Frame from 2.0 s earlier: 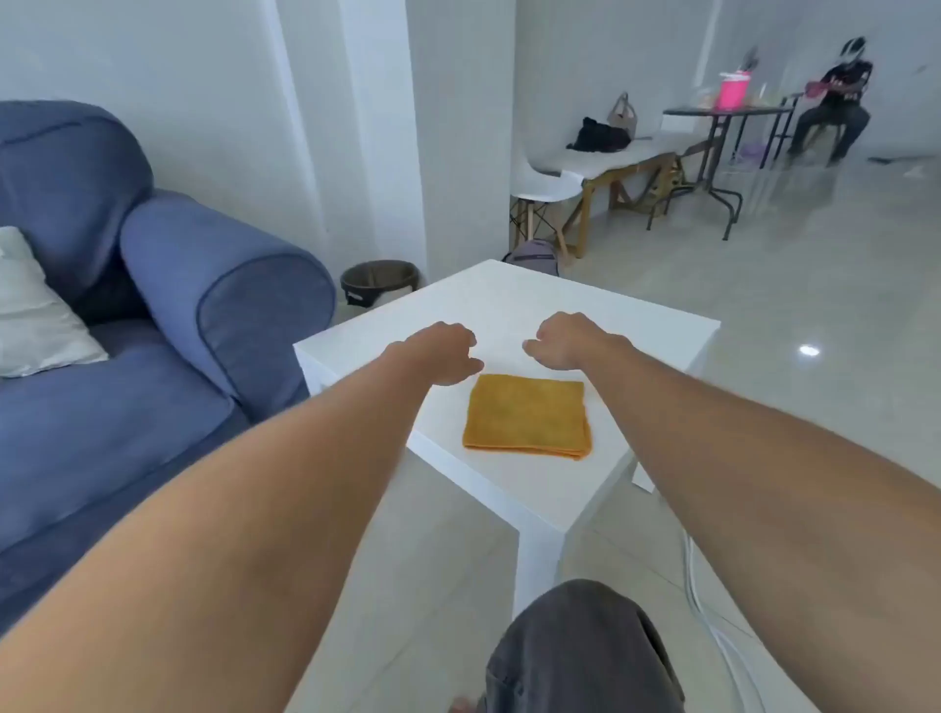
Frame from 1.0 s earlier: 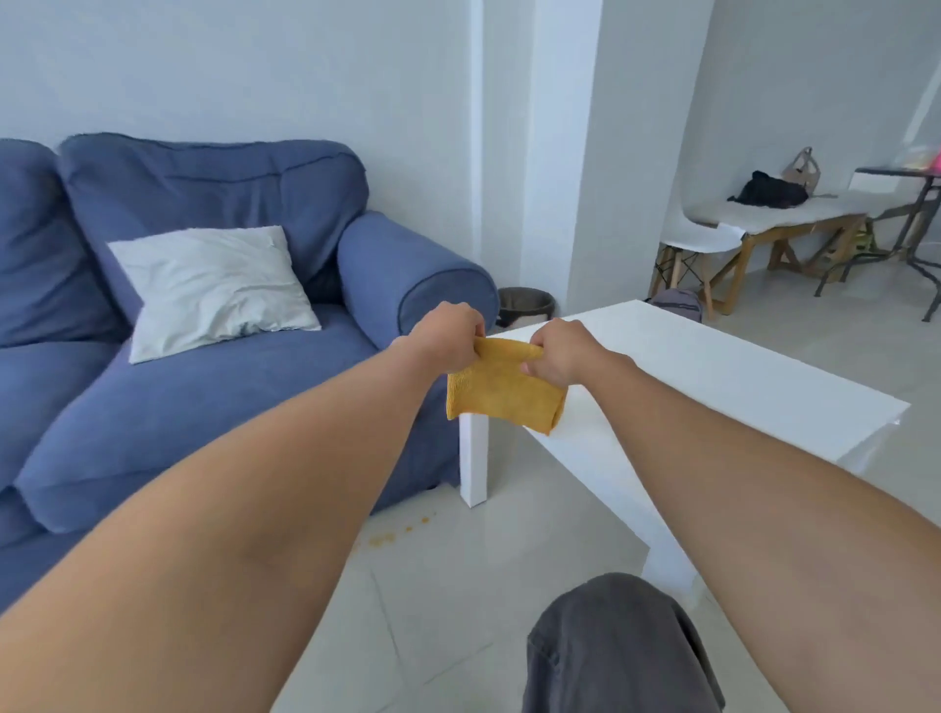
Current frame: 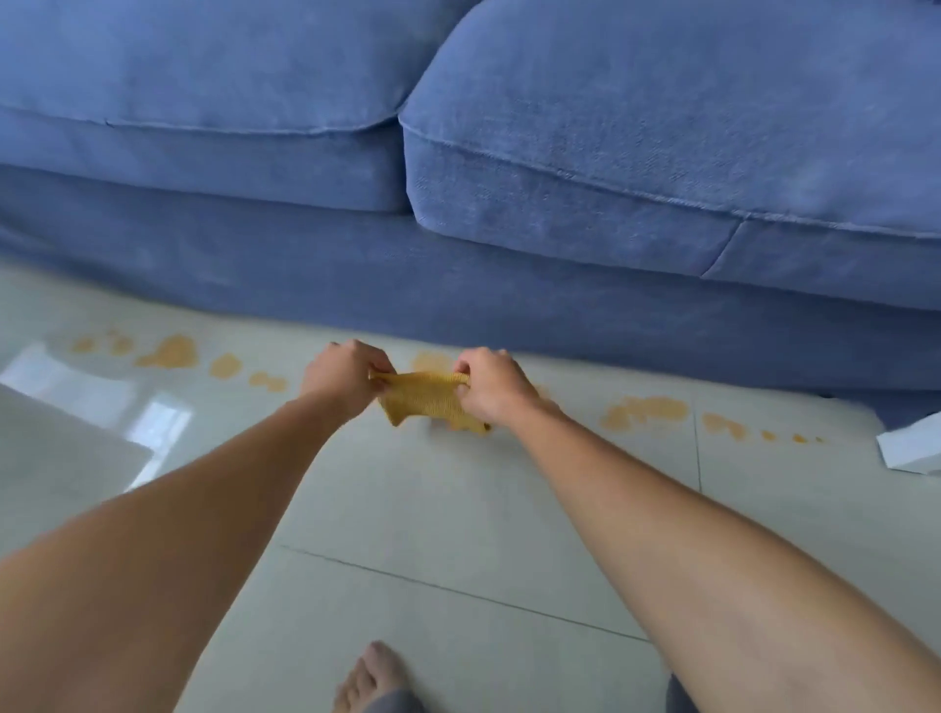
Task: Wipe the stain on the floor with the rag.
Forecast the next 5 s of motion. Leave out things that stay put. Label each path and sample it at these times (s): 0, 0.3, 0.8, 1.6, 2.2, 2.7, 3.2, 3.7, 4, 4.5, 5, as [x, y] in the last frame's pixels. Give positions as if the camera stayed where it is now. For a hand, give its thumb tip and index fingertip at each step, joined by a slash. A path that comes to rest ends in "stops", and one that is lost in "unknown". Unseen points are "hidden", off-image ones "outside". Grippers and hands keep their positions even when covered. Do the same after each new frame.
folded yellow rag: [429, 400] [404, 381] [411, 389] [380, 481] [503, 400] [425, 500] [494, 395] [617, 518] [520, 485] [627, 417] [577, 511]
left hand: [382, 382]/[393, 378] [337, 392]/[370, 374] [436, 375]/[425, 346] [411, 472]/[393, 432] [531, 395]/[515, 364] [459, 496]/[443, 453] [526, 390]/[505, 358] [658, 533]/[650, 483] [556, 490]/[539, 445] [662, 425]/[644, 386] [613, 524]/[605, 475]
right hand: [466, 396]/[452, 389] [426, 417]/[430, 394] [499, 469]/[504, 438] [533, 486]/[537, 458] [566, 485]/[568, 456] [622, 516]/[630, 486] [622, 516]/[632, 485] [718, 540]/[727, 514] [711, 543]/[724, 513] [718, 542]/[729, 510] [766, 573]/[779, 544]

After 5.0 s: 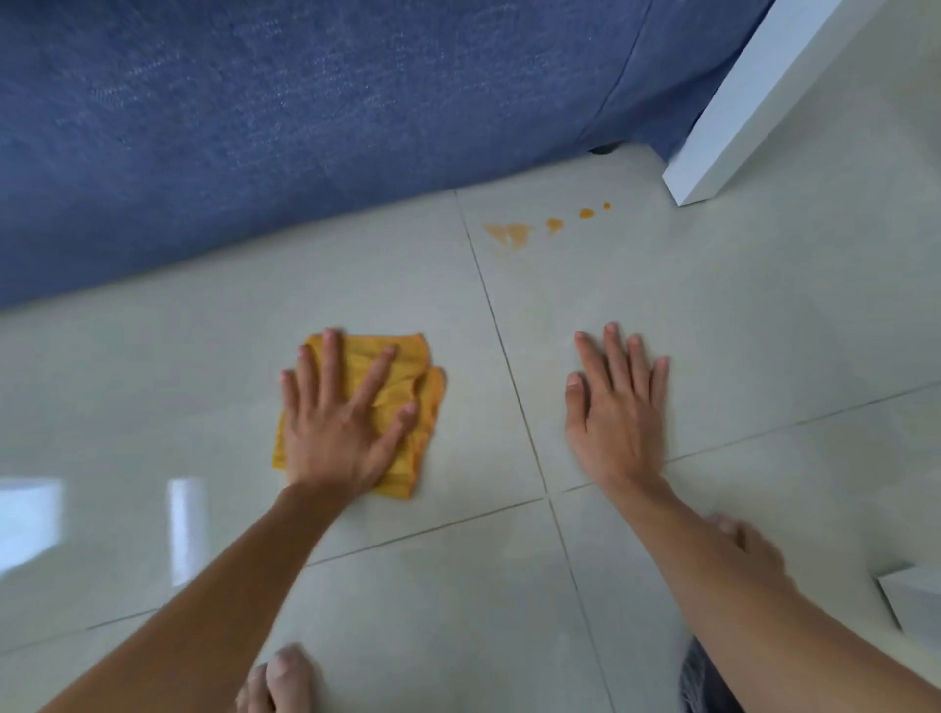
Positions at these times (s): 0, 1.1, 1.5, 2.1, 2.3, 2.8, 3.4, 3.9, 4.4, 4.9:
folded yellow rag: [360, 413] [407, 312] [569, 225] [461, 286] [498, 221] [638, 342] [319, 491] [47, 529] [154, 361] [350, 463]
left hand: [404, 407]/[382, 354] [452, 308]/[427, 262] [619, 219]/[597, 180] [506, 281]/[483, 237] [544, 202]/[504, 173] [688, 349]/[672, 295] [370, 474]/[336, 415] [97, 495]/[56, 450] [195, 335]/[156, 298] [400, 440]/[368, 382]
right hand: [580, 378]/[588, 339] [644, 365]/[656, 326] [656, 358]/[668, 321] [701, 348]/[714, 318] [700, 348]/[713, 317] [708, 320]/[712, 299] [399, 434]/[415, 389] [321, 450]/[338, 401] [321, 446]/[336, 397] [419, 391]/[430, 345]

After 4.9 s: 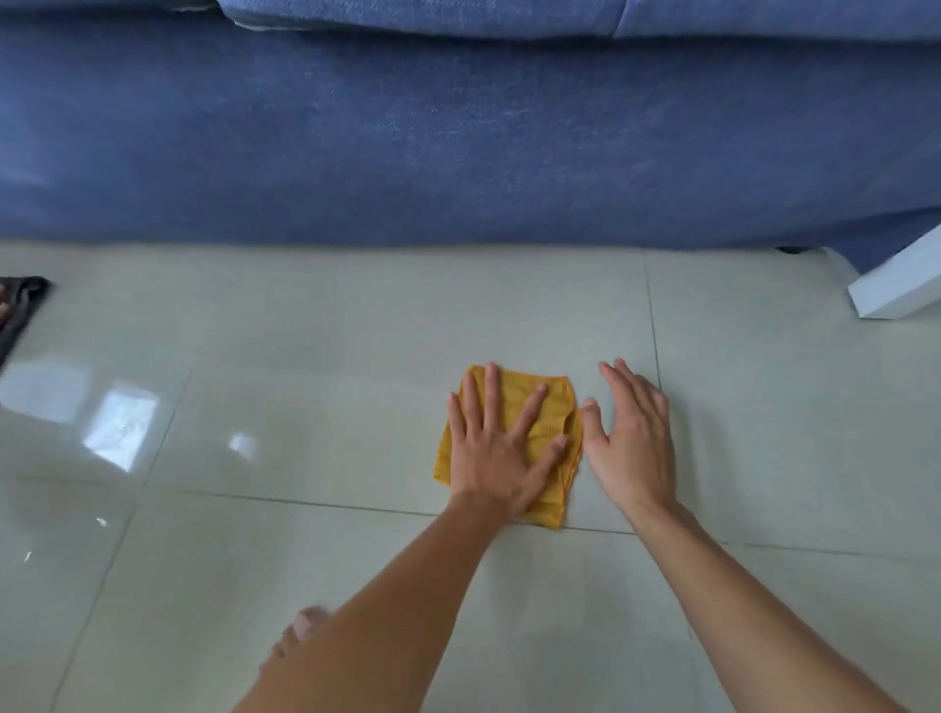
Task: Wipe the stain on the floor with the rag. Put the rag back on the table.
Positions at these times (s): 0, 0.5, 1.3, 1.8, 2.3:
folded yellow rag: [509, 444] [507, 445] [633, 398] hidden hidden
left hand: [561, 438]/[541, 383] [483, 385]/[479, 367] [573, 372]/[561, 335] unknown
right hand: [592, 402]/[606, 368] [513, 403]/[521, 349] [697, 408]/[699, 389] unknown

